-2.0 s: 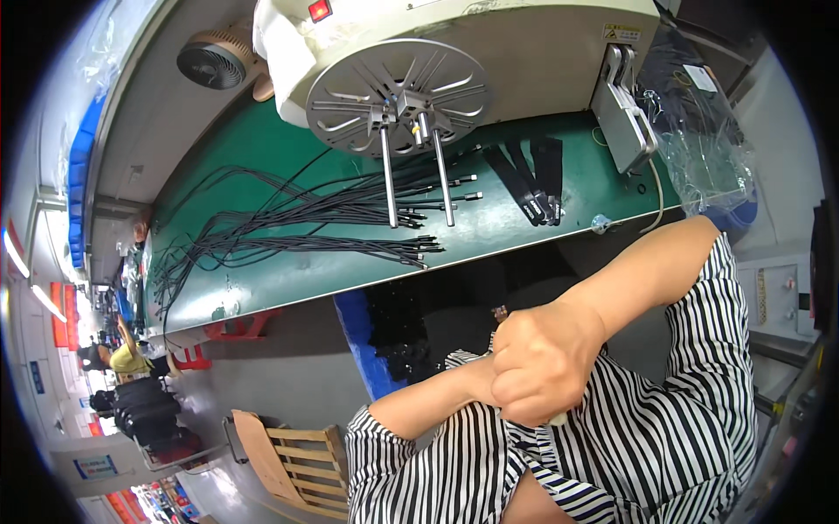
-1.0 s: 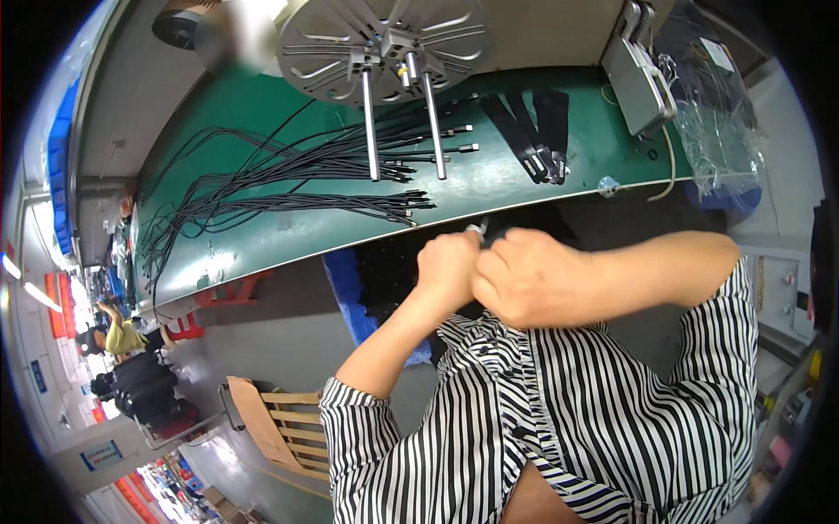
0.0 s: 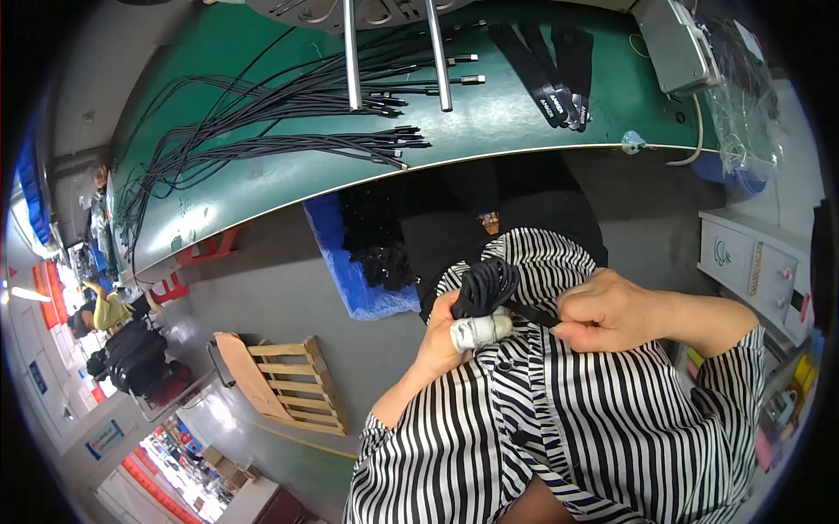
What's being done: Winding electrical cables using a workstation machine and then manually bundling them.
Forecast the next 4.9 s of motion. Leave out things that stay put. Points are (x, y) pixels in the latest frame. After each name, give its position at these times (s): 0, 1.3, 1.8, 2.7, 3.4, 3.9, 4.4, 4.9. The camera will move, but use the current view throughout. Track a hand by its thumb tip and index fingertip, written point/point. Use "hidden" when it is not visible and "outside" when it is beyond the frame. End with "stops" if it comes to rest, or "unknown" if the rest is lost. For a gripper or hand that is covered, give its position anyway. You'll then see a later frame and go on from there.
black cable: (485, 287) (525, 214) (462, 247) hidden hidden hidden hidden hidden
black cable: hidden hidden hidden hidden hidden hidden (304, 142) (296, 186)
black velcro strap: hidden hidden hidden hidden (752, 148) (576, 118) (480, 139) (500, 145)
black velcro strap: hidden hidden hidden hidden (491, 108) (467, 122) stops
left hand: (507, 312)/(500, 298) (501, 227)/(489, 230) (472, 261)/(450, 236) (541, 102)/(571, 76) (477, 106)/(491, 76) (425, 115)/(419, 97) (391, 136)/(385, 125) (446, 182)/(441, 158)
right hand: (556, 337)/(590, 323) (512, 230)/(511, 215) (474, 264)/(462, 204) (584, 45)/(589, 43) (747, 140)/(752, 111) (569, 124)/(569, 107) (462, 93)/(460, 97) (507, 132)/(494, 119)

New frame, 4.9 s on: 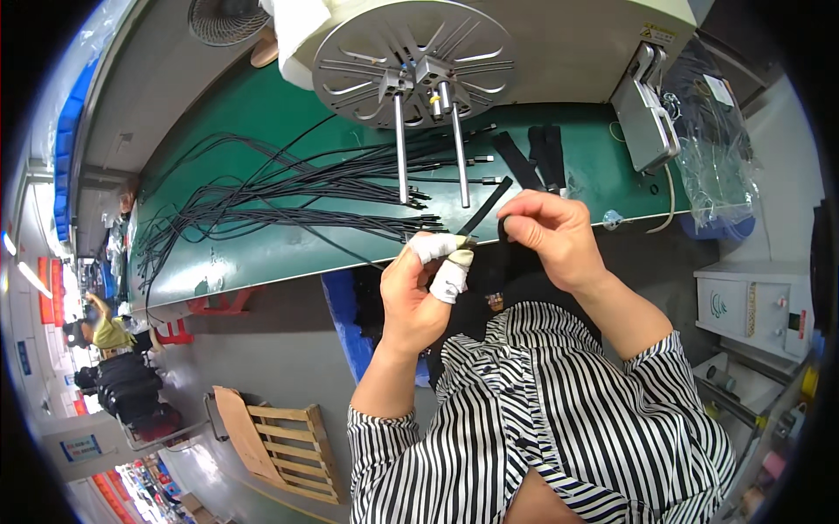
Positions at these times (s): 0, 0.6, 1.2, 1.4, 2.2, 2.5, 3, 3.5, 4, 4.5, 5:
black cable: (351, 252) (363, 258) (426, 122) (422, 119) (421, 119) (437, 127) (421, 139) (424, 149) (421, 150) (423, 144) (415, 149)
black velcro strap: (503, 231) (507, 248) hidden hidden hidden hidden hidden hidden (458, 122) hidden hidden
left hand: (464, 258)/(460, 240) (479, 263)/(477, 239) (393, 149)/(405, 113) (382, 141)/(381, 132) (380, 180)/(375, 176) (386, 191)/(384, 183) (373, 202)/(373, 191) (434, 193)/(409, 167) (458, 151)/(447, 137) (453, 147)/(448, 128) (445, 148)/(456, 128)
right hand: (509, 221)/(500, 211) (497, 256)/(497, 241) (471, 126)/(488, 122) (463, 116)/(480, 115) (532, 126)/(531, 126) (534, 139)/(532, 139) (537, 149)/(533, 148) (469, 201)/(455, 167) (480, 121)/(477, 102) (462, 105)/(458, 97) (467, 162)/(465, 152)

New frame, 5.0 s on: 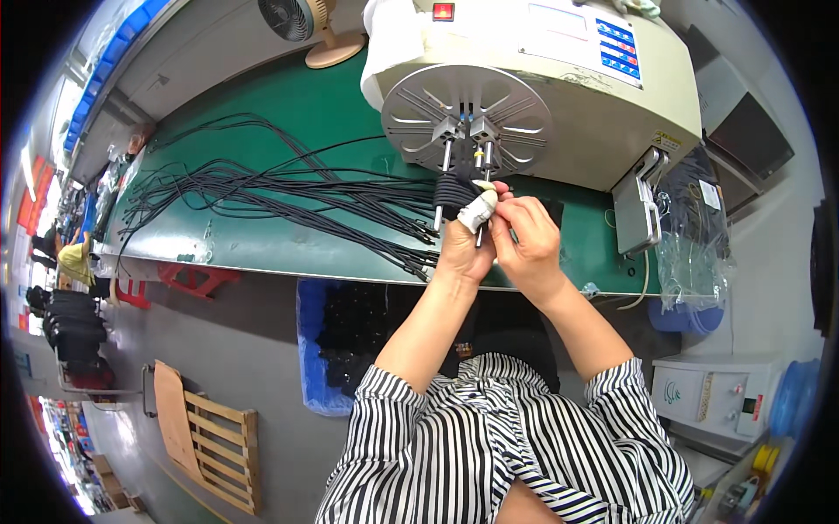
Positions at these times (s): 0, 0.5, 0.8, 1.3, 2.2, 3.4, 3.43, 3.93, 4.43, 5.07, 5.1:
black cable: (456, 193) (485, 335) (509, 369) (506, 370) (502, 371) (495, 318) (495, 316) (498, 309) (490, 333) hidden hidden
left hand: (480, 200)/(491, 185) (515, 360)/(514, 307) (523, 397)/(537, 351) (532, 412)/(551, 379) (488, 381)/(494, 362) (477, 335)/(466, 331) (476, 334)/(466, 330) (483, 324)/(472, 325) (483, 352)/(472, 341) (379, 326)/(364, 311) (384, 318)/(372, 303)
right hand: (497, 215)/(499, 207) (485, 382)/(471, 304) (481, 385)/(507, 357) (499, 410)/(538, 383) (495, 343)/(504, 333) (482, 342)/(495, 349) (482, 340)/(495, 348) (485, 328)/(494, 340) (475, 328)/(487, 324) (497, 248)/(516, 252) (496, 248)/(514, 251)

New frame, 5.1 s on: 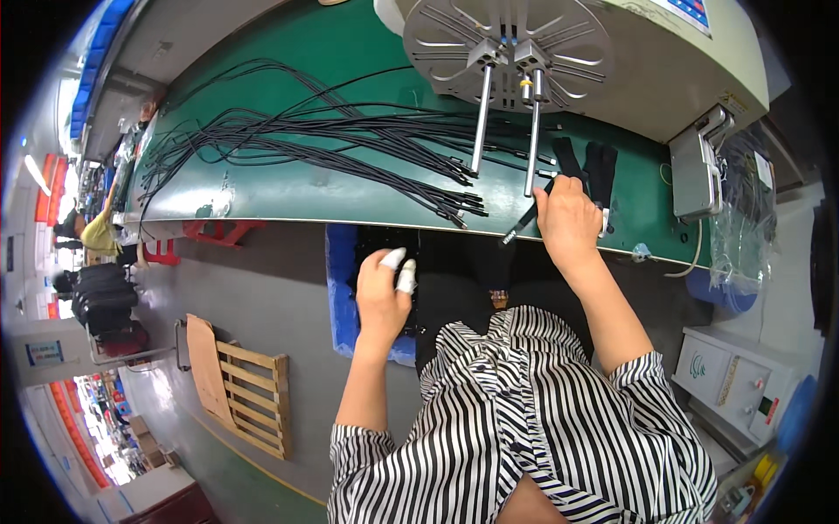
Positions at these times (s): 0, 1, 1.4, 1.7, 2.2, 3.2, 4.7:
black cable: hidden (552, 215) (549, 224) (505, 261) (538, 192) (496, 121) (496, 129)
black velcro strap: (524, 217) (581, 211) (567, 225) (552, 261) (591, 221) hidden hidden
left hand: (410, 268)/(397, 252) (541, 228)/(537, 213) (537, 236)/(531, 215) (529, 260)/(542, 220) (500, 203)/(520, 172) (435, 161)/(438, 152) (529, 136)/(526, 131)
right hand: (537, 193)/(557, 196) (571, 224)/(571, 213) (564, 242)/(557, 248) (548, 265)/(554, 275) (553, 195)/(565, 186) (580, 168)/(580, 162) (565, 141)/(559, 123)

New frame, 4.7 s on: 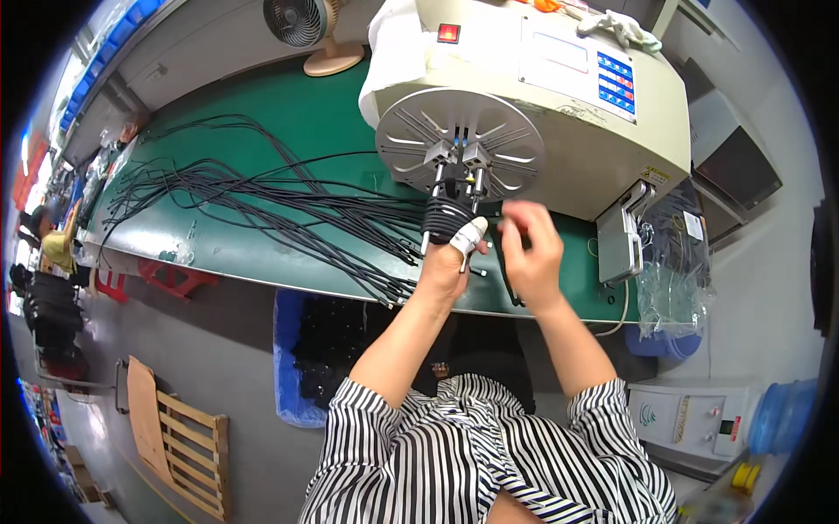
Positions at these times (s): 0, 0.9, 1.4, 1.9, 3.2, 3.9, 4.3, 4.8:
black cable: (448, 216) (442, 229) (484, 380) hidden (465, 393) (455, 390) (480, 350) (485, 356)
black velcro strap: hidden hidden hidden hidden (503, 375) (487, 414) hidden hidden
left hand: (475, 223)/(473, 219) (468, 235)/(470, 227) (501, 409)/(511, 360) (516, 432)/(536, 404) (487, 419)/(473, 405) (468, 408)/(467, 402) (467, 371)/(454, 359) (474, 382)/(464, 365)
right hand: (505, 228)/(501, 213) (484, 264)/(483, 252) (464, 416)/(470, 364) (489, 426)/(517, 413) (487, 385)/(486, 376) (493, 424)/(517, 423) (466, 375)/(483, 382) (480, 376)/(480, 364)

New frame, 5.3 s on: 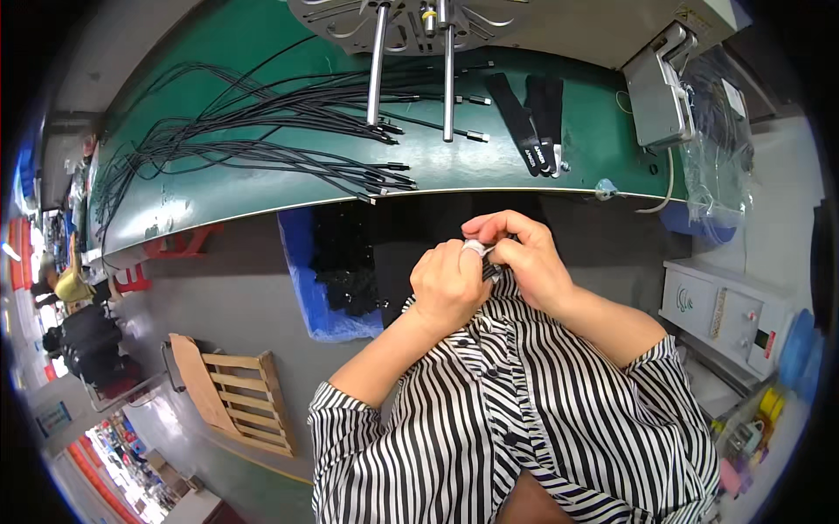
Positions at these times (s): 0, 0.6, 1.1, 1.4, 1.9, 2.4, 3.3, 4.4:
left hand: (480, 268)/(470, 261) (427, 297)/(426, 256) (468, 326)/(485, 306) (466, 327)/(483, 306) (479, 339)/(511, 324) (475, 369)/(523, 347) (444, 353)/(476, 351) (481, 192)/(504, 172)
right hand: (490, 244)/(479, 234) (447, 270)/(435, 232) (454, 295)/(453, 283) (471, 314)/(468, 286) (489, 300)/(475, 290) (486, 304)/(481, 297) (484, 317)/(481, 304) (547, 87)/(556, 92)

